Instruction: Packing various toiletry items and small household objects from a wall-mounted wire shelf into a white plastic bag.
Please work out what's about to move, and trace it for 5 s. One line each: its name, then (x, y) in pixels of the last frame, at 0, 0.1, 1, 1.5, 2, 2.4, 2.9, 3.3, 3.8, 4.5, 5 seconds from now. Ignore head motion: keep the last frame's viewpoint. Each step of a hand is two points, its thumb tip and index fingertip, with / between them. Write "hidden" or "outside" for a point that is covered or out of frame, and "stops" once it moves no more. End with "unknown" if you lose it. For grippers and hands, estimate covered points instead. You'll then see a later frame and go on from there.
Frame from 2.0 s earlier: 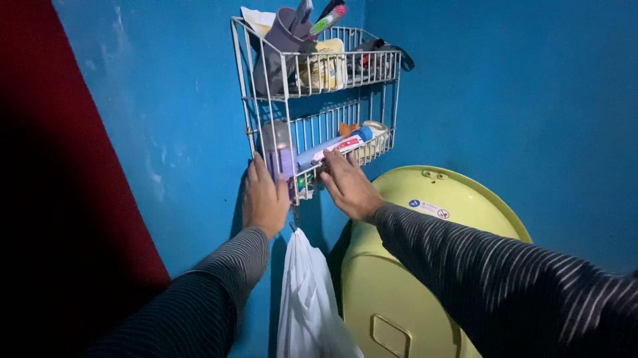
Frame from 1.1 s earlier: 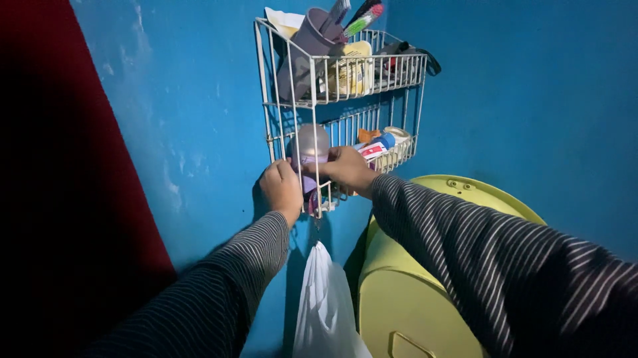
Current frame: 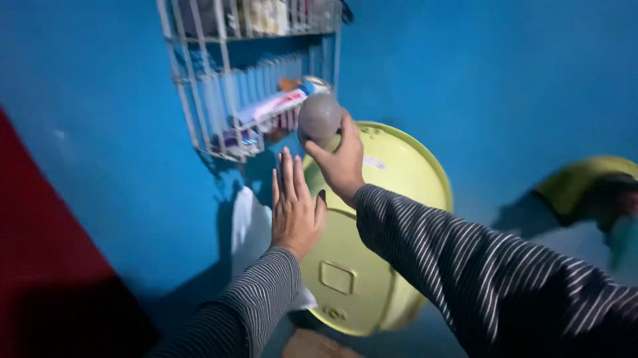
purple bottle with domed translucent cap: (320, 123) (333, 136) (534, 357) outside outside outside outside stops
left hand: (322, 195)/(294, 155) (332, 202)/(307, 163) outside/(491, 340) outside outside outside outside outside (429, 343)/(418, 293) (345, 145)/(336, 119) (300, 102)/(281, 99)
right hand: (308, 143)/(334, 108) (319, 158)/(344, 125) outside outside outside outside outside outside (474, 355)/(522, 320) (346, 163)/(362, 135) (326, 108)/(331, 90)

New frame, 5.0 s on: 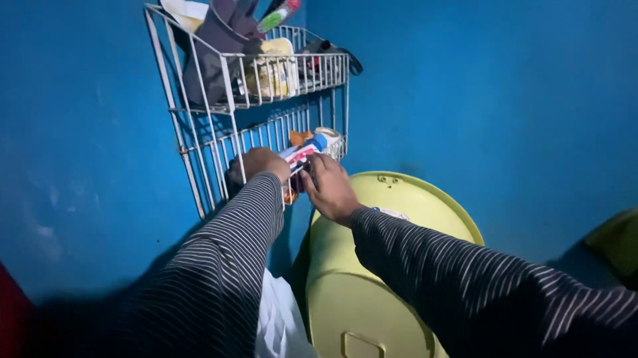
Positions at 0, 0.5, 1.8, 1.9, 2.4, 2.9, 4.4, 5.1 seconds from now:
pale lavender-blue tube: (285, 153) (281, 148) (342, 153) (354, 170) (409, 288) outside outside outside
left hand: (282, 166)/(265, 163) (280, 171)/(271, 162) (330, 185)/(308, 171) (339, 204)/(320, 187) (390, 325)/(388, 315) outside outside outside
right hand: (303, 174)/(309, 156) (299, 155)/(302, 148) (336, 168)/(324, 183) (346, 187)/(332, 194) (392, 311)/(385, 310) outside outside outside

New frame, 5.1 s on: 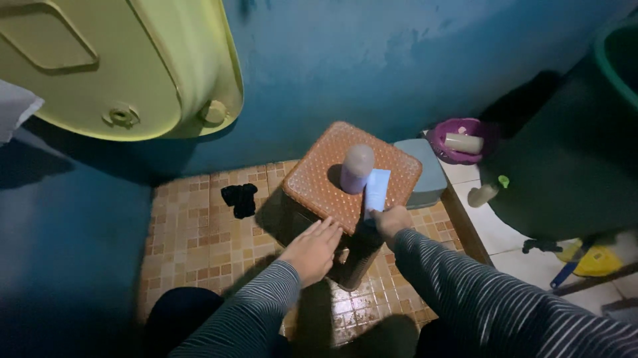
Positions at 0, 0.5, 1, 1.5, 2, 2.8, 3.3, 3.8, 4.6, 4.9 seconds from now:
pale lavender-blue tube: (376, 194) (321, 157) stops
red and white toothpaste tube: hidden hidden hidden hidden hidden hidden hidden outside (257, 120) (266, 162)
left hand: (330, 261)/(338, 229) (267, 222)/(272, 177) outside unknown
right hand: (371, 213)/(382, 223) (353, 166)/(380, 129) outside unknown

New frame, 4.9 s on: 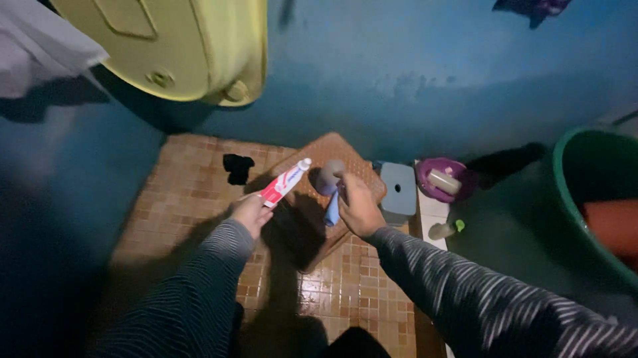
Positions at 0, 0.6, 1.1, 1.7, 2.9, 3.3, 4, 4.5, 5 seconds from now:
red and white toothpaste tube: (285, 182) (303, 191) (307, 188) hidden hidden hidden hidden hidden hidden
left hand: (263, 198)/(268, 190) (292, 196)/(292, 195) (297, 193)/(295, 189) (258, 171)/(256, 148) outside outside unknown
right hand: (340, 193)/(338, 176) (348, 192)/(351, 177) (350, 192)/(356, 175) (332, 186)/(341, 161) outside outside outside outside outside

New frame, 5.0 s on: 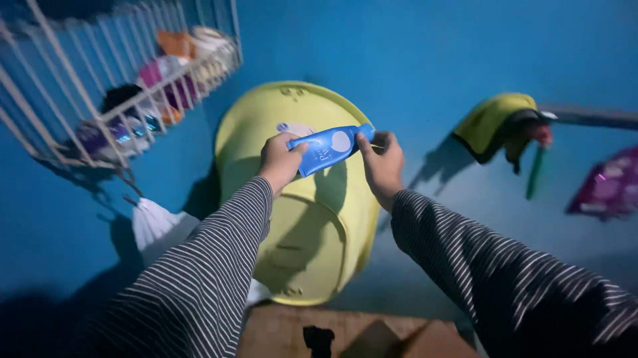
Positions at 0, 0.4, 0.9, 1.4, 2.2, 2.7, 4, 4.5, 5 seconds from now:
bright blue face wash tube: (330, 147) (376, 214) (429, 319) outside outside outside outside stops
left hand: (306, 145)/(301, 141) (352, 205)/(350, 205) (403, 302)/(395, 293) (440, 345)/(438, 346) (430, 345)/(431, 345) (431, 333)/(430, 331) (407, 341)/(401, 321) (386, 316)/(379, 295) (340, 249)/(336, 230)
right hand: (359, 136)/(371, 136) (402, 201)/(419, 196) (459, 320)/(478, 325) outside outside outside/(480, 354) outside (458, 336)/(450, 310) (369, 234)/(370, 223)

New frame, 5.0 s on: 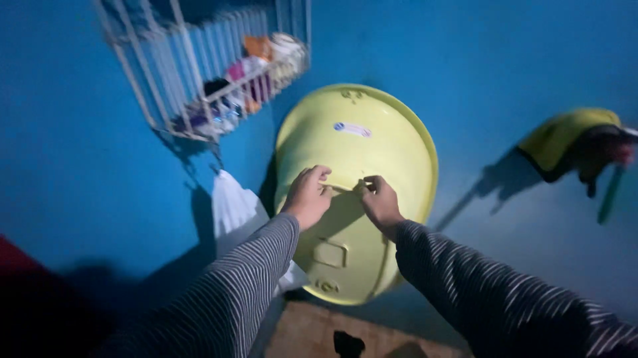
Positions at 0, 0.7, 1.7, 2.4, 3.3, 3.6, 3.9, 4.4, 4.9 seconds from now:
small white open jar: (287, 49) (287, 49) (276, 54) (275, 31) (386, 98) (423, 159) (442, 219) (468, 321) outside
left hand: (328, 190)/(327, 172) (290, 60)/(292, 44) (281, 70)/(257, 44) (288, 51)/(258, 21) (395, 120)/(373, 80) (436, 184)/(410, 139) (455, 246)/(424, 197) (476, 354)/(455, 293) outside
right hand: (362, 186)/(367, 180) (301, 72)/(302, 68) (298, 56)/(298, 47) (303, 56)/(301, 49) (413, 103)/(401, 107) (468, 155)/(441, 168) (484, 218)/(464, 229) (499, 334)/(480, 329) outside

